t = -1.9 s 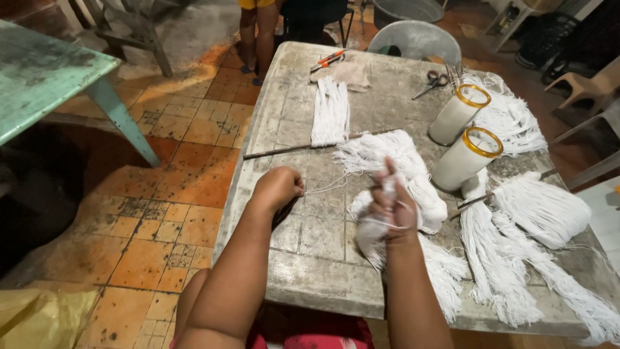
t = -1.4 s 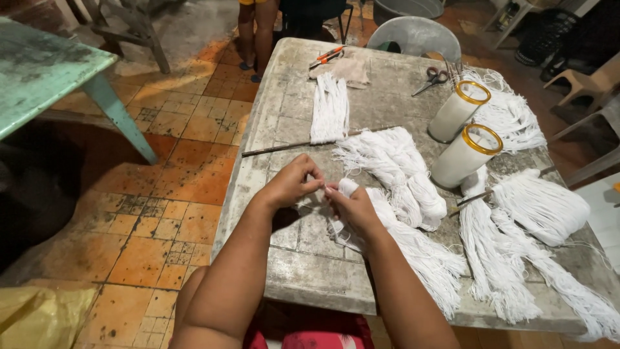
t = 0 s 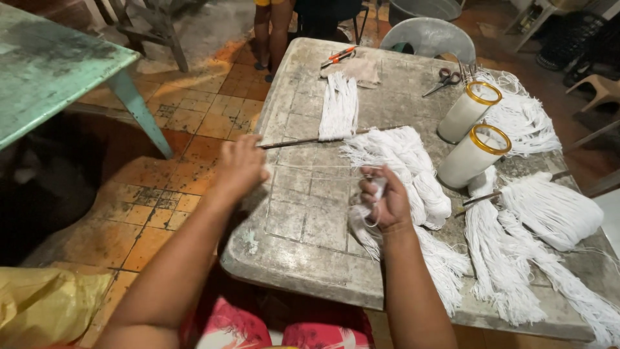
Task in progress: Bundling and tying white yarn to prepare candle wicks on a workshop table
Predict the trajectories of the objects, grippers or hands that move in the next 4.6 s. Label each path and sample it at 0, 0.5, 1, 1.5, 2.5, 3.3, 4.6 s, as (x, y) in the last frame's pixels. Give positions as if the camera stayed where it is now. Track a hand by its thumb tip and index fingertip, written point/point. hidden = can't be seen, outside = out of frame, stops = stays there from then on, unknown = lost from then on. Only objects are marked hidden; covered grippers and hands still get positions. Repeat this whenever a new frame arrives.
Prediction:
small bunch of looped white wicks: (367, 211) (364, 198) (367, 185) (362, 189) (377, 185) (360, 200) (395, 185)
left hand: (263, 177)/(256, 163) (236, 183)/(230, 175) (358, 172)/(362, 171) (354, 177)/(353, 171) (354, 176)/(353, 170) (354, 173)/(354, 166) (351, 186)/(350, 185)
right hand: (384, 166)/(377, 170) (347, 173)/(351, 174) (350, 178)/(355, 176) (356, 174)/(350, 182) (353, 174)/(354, 174) (359, 195)/(345, 153) (391, 165)/(392, 160)

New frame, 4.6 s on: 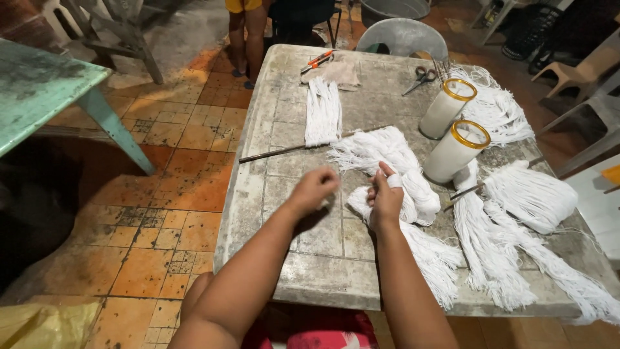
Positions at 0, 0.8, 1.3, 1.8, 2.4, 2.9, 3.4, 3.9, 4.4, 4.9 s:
small bunch of looped white wicks: (386, 189) (336, 197) (365, 206) (361, 209) (360, 207) (367, 203) (359, 188) (368, 185) stops
left hand: (343, 195)/(342, 193) (321, 205)/(323, 200) (263, 198)/(265, 194) (256, 199)/(256, 195) (267, 210)/(262, 209) (256, 211)/(253, 198) (321, 172)/(326, 170) (340, 182)/(339, 179) (339, 176)/(335, 170) (346, 183)/(346, 181)
right hand: (380, 170)/(380, 164) (311, 212)/(310, 188) (366, 171)/(361, 172) (367, 169)/(363, 171) (364, 169)/(361, 171) (379, 166)/(380, 168) (333, 184)/(345, 179) (347, 174)/(345, 173) (342, 180)/(342, 181) (344, 181)/(342, 182)

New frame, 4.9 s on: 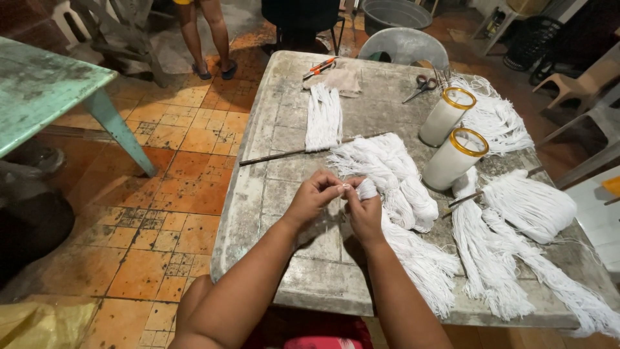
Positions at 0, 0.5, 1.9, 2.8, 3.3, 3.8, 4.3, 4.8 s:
small bunch of looped white wicks: (366, 191) (373, 191) (377, 198) (337, 201) (360, 215) (362, 215) (358, 215) (366, 215)
left hand: (347, 188)/(347, 186) (343, 187)/(342, 182) (347, 201)/(344, 198) (325, 204)/(325, 202) (275, 202)/(275, 199) (254, 207)/(254, 203) (277, 217)/(272, 216) (271, 213)/(270, 209)
right hand: (345, 186)/(344, 187) (354, 181)/(351, 189) (367, 176)/(363, 171) (314, 214)/(312, 199) (364, 178)/(363, 182) (372, 177)/(371, 181) (368, 178)/(367, 181) (383, 175)/(379, 174)

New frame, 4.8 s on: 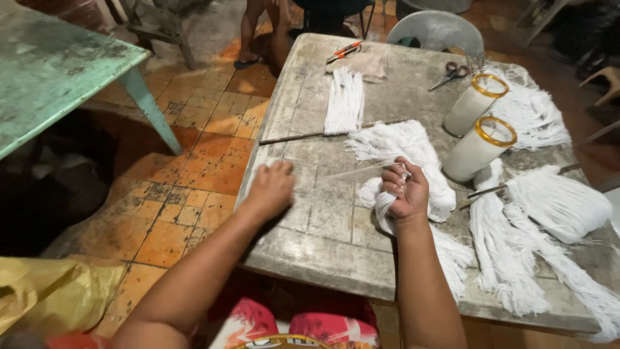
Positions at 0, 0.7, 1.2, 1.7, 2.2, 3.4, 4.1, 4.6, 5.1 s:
small bunch of looped white wicks: (385, 202) (379, 176) (387, 177) (388, 179) (396, 179) (432, 207) (415, 188) (416, 185) (394, 181)
left hand: (290, 193)/(289, 190) (364, 162)/(367, 169) (366, 168)/(364, 164) (363, 167)/(360, 162) (369, 171)/(368, 165) (373, 178)/(372, 173) (370, 192)/(366, 189) (342, 139)/(329, 137) (311, 155)/(315, 155)
right hand: (405, 162)/(401, 161) (356, 174)/(363, 171) (369, 166)/(366, 164) (369, 168)/(370, 169) (374, 172)/(373, 168) (488, 155)/(477, 165) (396, 185)/(396, 176) (398, 179)/(399, 173) (372, 181)/(377, 162)

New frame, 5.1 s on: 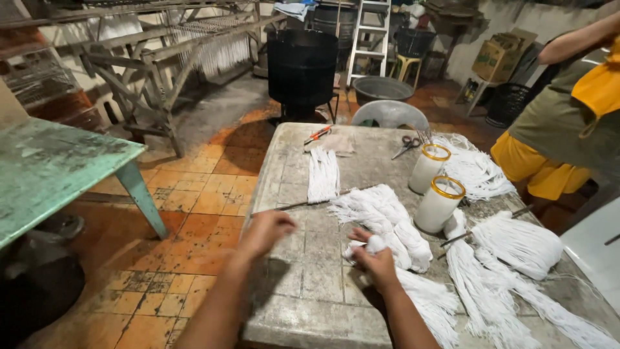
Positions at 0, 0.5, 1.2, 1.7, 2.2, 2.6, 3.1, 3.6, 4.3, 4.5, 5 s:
small bunch of looped white wicks: (373, 246) (362, 250) (382, 264) (382, 266) (381, 266) (384, 255) (348, 225) (348, 223) (332, 251) (341, 228) (349, 219)
left hand: (294, 230)/(298, 229) (339, 252)/(341, 248) (270, 233)/(272, 229) (291, 247)/(288, 246) (285, 260)/(281, 258) (279, 252)/(276, 247) (291, 207)/(295, 204) (329, 224)/(331, 222) (332, 228)/(332, 225) (324, 211)/(321, 209) (331, 221)/(329, 218)
right hand: (354, 249)/(355, 230) (338, 258)/(337, 254) (387, 232)/(387, 230) (385, 232)/(384, 230) (384, 231)/(383, 231) (393, 223)/(390, 225) (326, 231)/(338, 218) (330, 221)/(332, 221) (323, 224)/(315, 215) (326, 218)/(326, 219) (334, 214)/(334, 215)

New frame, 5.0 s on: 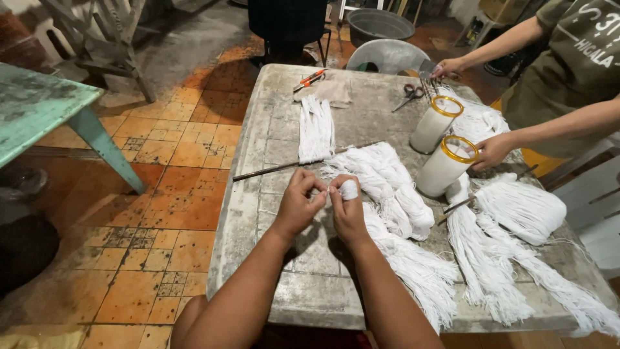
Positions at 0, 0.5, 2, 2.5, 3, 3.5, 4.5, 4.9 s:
small bunch of looped white wicks: (348, 192) (352, 192) (326, 218) (325, 220) (334, 209) (360, 191) (351, 198) (347, 204)
thin rod strung with white wicks: (316, 158) (316, 158) (316, 158) (316, 158) (316, 158) (316, 158) (217, 95) (280, 204)
left hand: (327, 194)/(324, 190) (326, 187)/(324, 183) (330, 209)/(331, 205) (331, 210)/(329, 209) (328, 197)/(331, 201) (344, 205)/(352, 201) (177, 143)/(183, 128) (224, 236)/(239, 220)
right hand: (330, 186)/(330, 187) (327, 184)/(329, 185) (319, 236)/(312, 193) (313, 242)/(304, 209) (329, 204)/(332, 205) (389, 176)/(387, 179) (385, 168)/(373, 165) (371, 169)/(369, 168)

